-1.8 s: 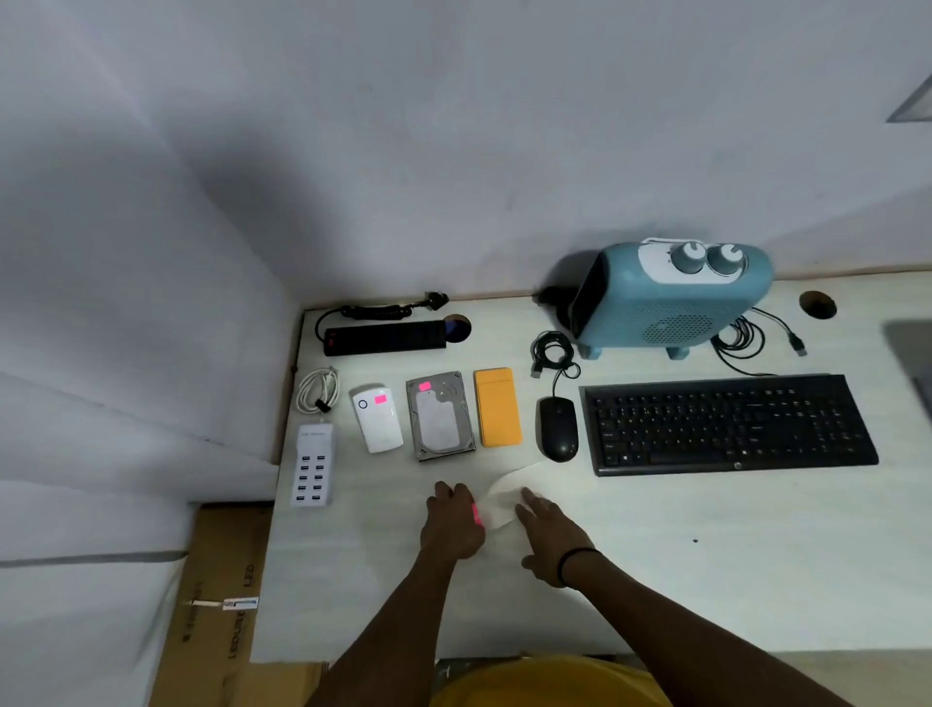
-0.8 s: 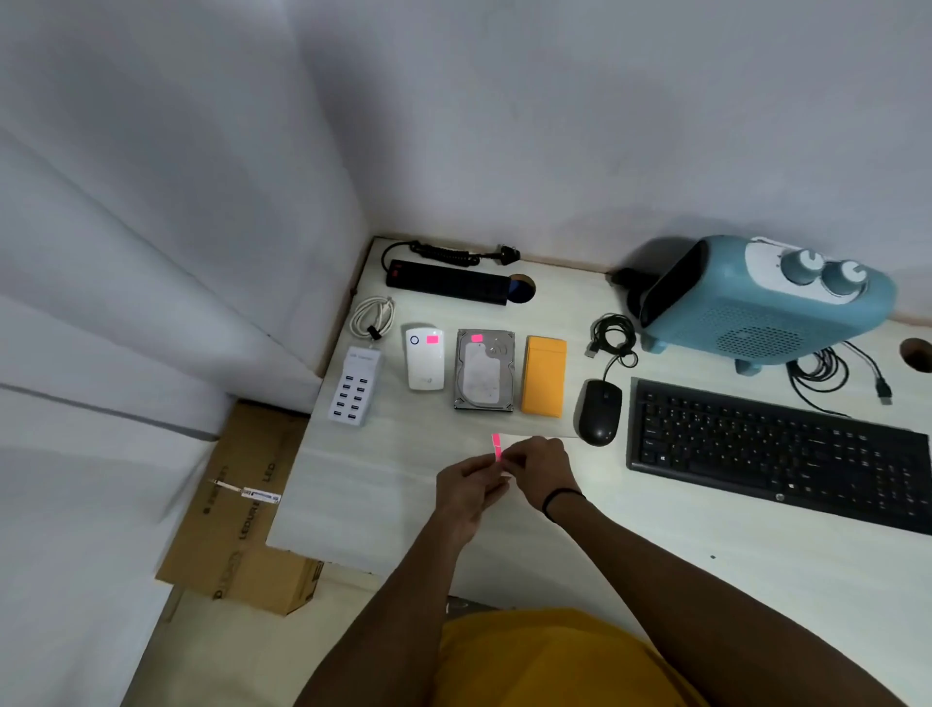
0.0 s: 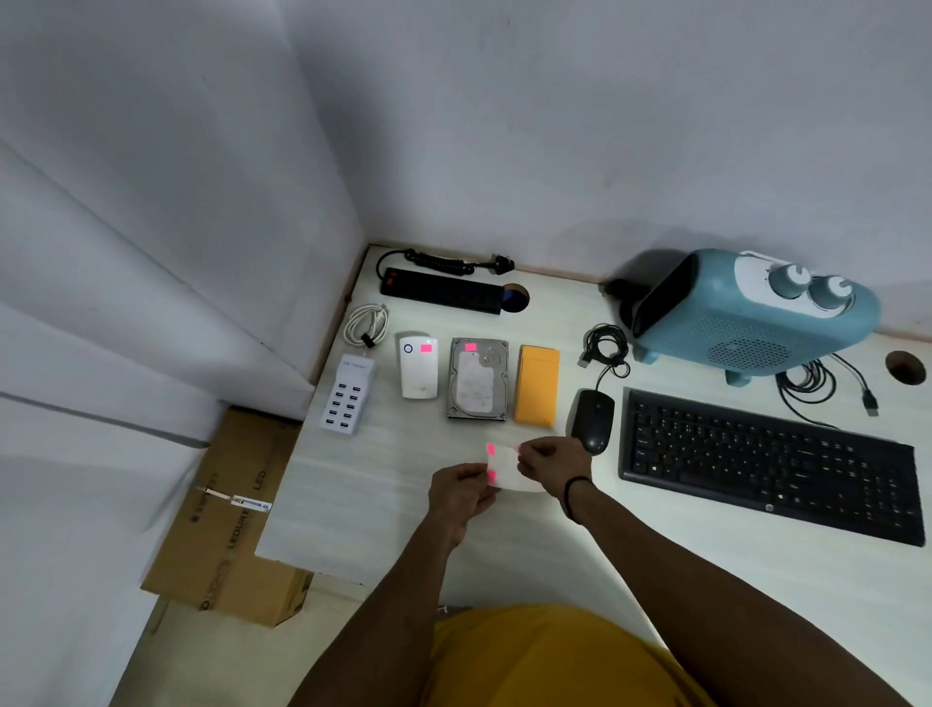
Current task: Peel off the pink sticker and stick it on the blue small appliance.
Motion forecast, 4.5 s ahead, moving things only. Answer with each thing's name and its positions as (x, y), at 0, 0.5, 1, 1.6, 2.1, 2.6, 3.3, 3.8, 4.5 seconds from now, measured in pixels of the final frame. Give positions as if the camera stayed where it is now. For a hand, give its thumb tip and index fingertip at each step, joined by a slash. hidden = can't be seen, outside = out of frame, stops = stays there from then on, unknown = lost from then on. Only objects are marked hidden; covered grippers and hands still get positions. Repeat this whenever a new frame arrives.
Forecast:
pink sticker: (520, 458) (592, 414) (821, 368) (846, 404) (804, 370) outside outside outside outside
white sticker backing paper: (521, 469) (540, 473) stops
blue fan heater: (753, 315) (753, 315) (753, 315) (743, 305) (763, 288) (876, 243) outside (895, 362) (880, 377)
left hand: (490, 480)/(491, 474) (548, 441)/(538, 425) (846, 322)/(872, 272) (809, 353)/(798, 324) (818, 305)/(834, 274) (872, 293)/(886, 173) (901, 443)/(857, 270) (859, 466)/(804, 296) (821, 468)/(768, 303)
right hand: (524, 451)/(522, 454) (590, 421)/(589, 424) (823, 377)/(826, 378) (850, 411)/(849, 406) (810, 373)/(801, 369) outside outside outside outside

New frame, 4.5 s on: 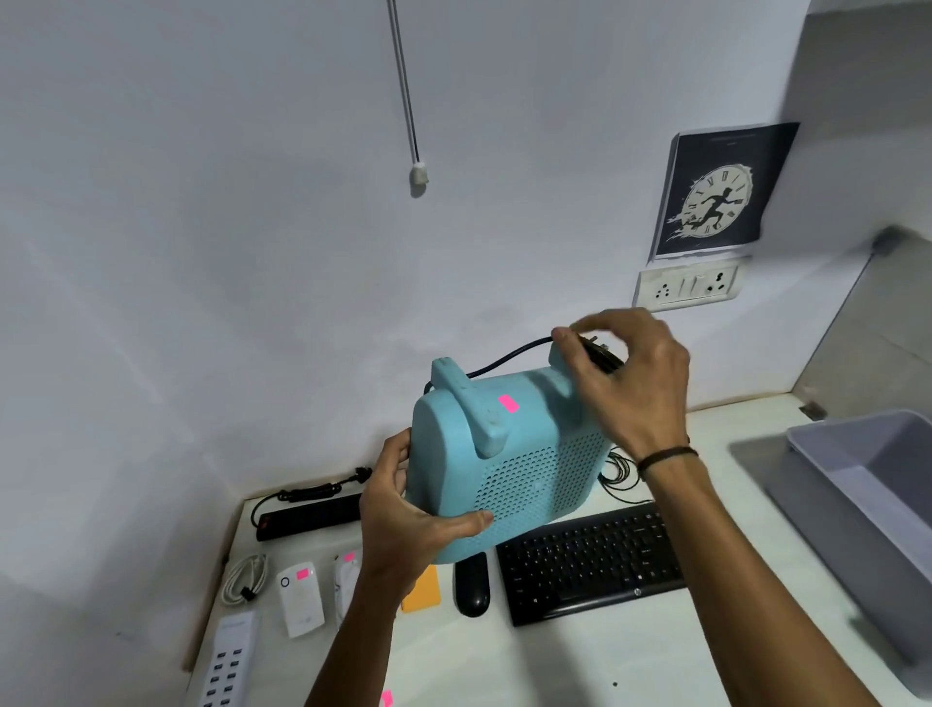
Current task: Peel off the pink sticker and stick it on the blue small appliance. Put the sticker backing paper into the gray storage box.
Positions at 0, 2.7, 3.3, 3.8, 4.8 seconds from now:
blue fan heater: (510, 455) (535, 436) stops
left hand: (492, 520)/(432, 438) (551, 488)/(540, 468) (356, 689)/(342, 662) (403, 705)/(382, 659) (409, 689)/(394, 667)
right hand: (562, 334)/(578, 326) (505, 402)/(504, 411) (410, 636)/(410, 621) outside/(431, 682) (457, 675)/(457, 672)

